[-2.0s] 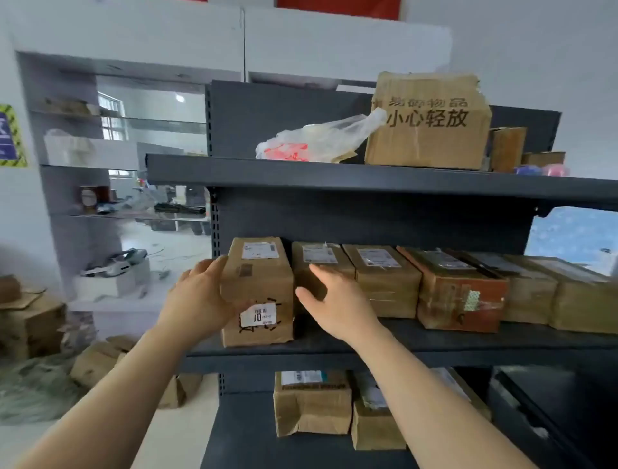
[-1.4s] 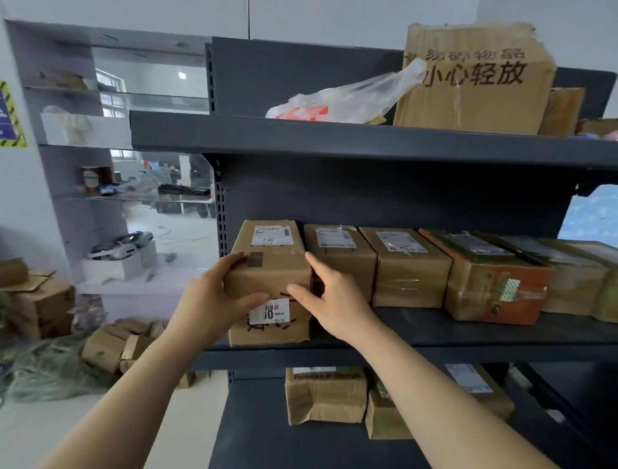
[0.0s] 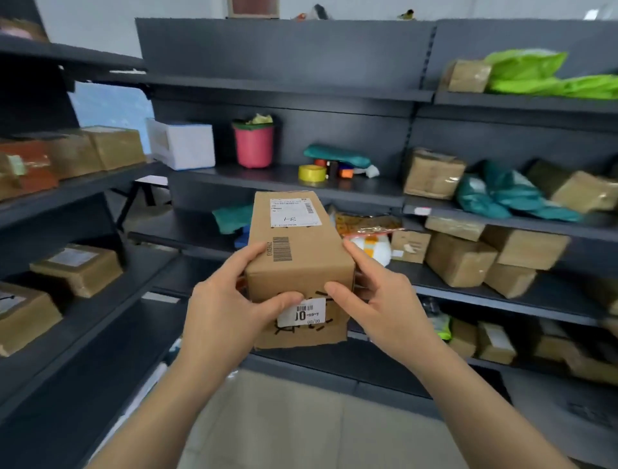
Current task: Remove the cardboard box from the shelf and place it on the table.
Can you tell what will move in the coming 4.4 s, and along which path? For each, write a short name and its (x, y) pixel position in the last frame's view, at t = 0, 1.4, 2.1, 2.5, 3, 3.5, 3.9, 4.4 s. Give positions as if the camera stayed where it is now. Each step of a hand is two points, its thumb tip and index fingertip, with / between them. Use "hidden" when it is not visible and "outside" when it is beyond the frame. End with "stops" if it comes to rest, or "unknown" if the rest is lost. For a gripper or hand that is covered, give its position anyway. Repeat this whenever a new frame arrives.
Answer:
long brown cardboard box with barcode: (297, 268) outside outside outside outside outside outside hidden
left hand: (301, 301)/(268, 238) outside outside outside outside outside outside (569, 264)/(551, 255)
right hand: (327, 287)/(343, 231) outside outside outside outside outside outside (594, 261)/(580, 255)

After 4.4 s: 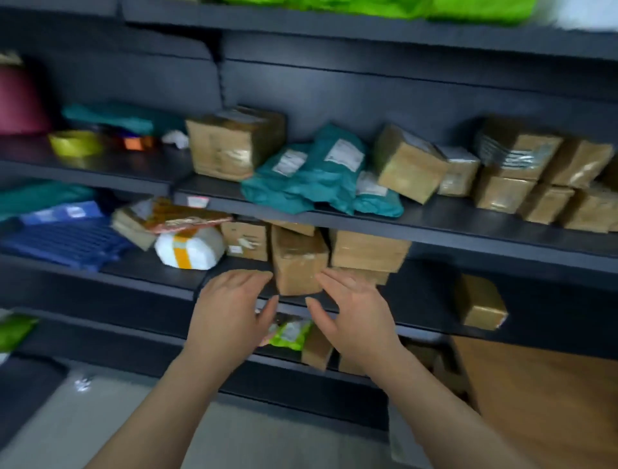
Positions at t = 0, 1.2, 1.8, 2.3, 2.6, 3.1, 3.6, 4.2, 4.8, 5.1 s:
small taped cardboard box marked 1-8: hidden hidden hidden hidden hidden hidden hidden outside (164, 409) (395, 419)
left hand: (273, 302)/(266, 284) outside unknown
right hand: (310, 298)/(317, 279) outside unknown

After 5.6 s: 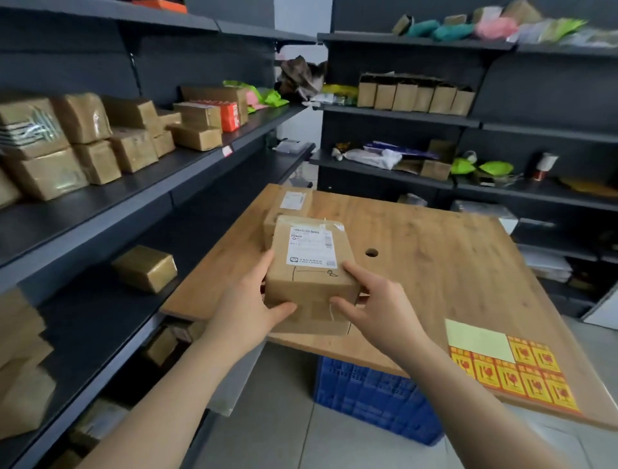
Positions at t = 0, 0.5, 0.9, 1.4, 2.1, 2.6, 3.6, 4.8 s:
small taped cardboard box marked 1-8: (310, 275) (338, 242) (333, 241) stops
left hand: (297, 302)/(276, 240) (332, 258)/(318, 225) (324, 253)/(312, 228) (318, 251)/(311, 229) (299, 247)/(286, 240) (147, 412)/(121, 407) unknown
right hand: (333, 299)/(341, 256) (354, 252)/(353, 231) (343, 249)/(345, 235) (338, 252)/(341, 240) (317, 253)/(314, 240) (180, 353)/(166, 338) unknown

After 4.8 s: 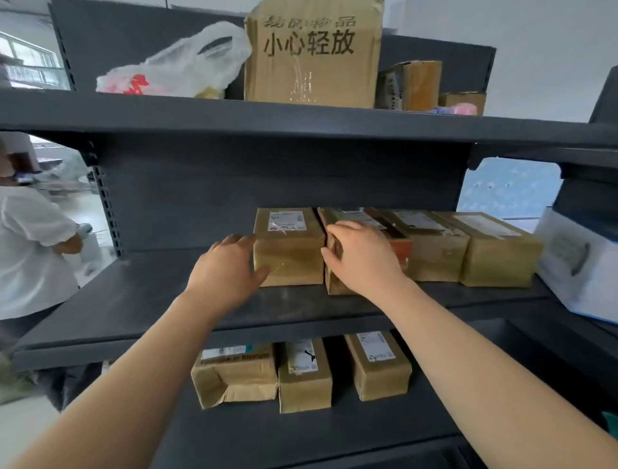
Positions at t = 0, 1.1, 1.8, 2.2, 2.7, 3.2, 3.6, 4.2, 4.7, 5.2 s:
small cardboard box with yellow-cornered label: (288, 245) (254, 255) (286, 313) hidden hidden hidden hidden hidden hidden hidden
left hand: (270, 263)/(259, 235) (235, 260)/(230, 226) (227, 380)/(230, 279) unknown
right hand: (322, 245)/(326, 224) (255, 254)/(271, 224) (285, 383)/(335, 302) unknown

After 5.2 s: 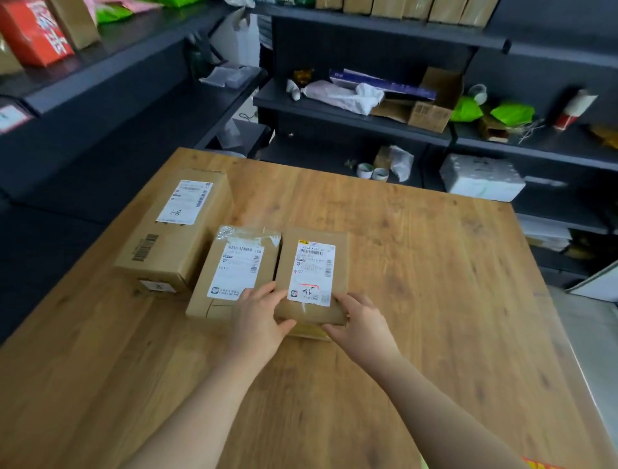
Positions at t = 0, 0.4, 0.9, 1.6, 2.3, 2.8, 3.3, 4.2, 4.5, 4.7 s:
left hand: (296, 318)/(287, 284) (280, 328)/(271, 306) outside unknown
right hand: (322, 324)/(326, 292) (321, 327)/(324, 295) outside/(172, 460) unknown

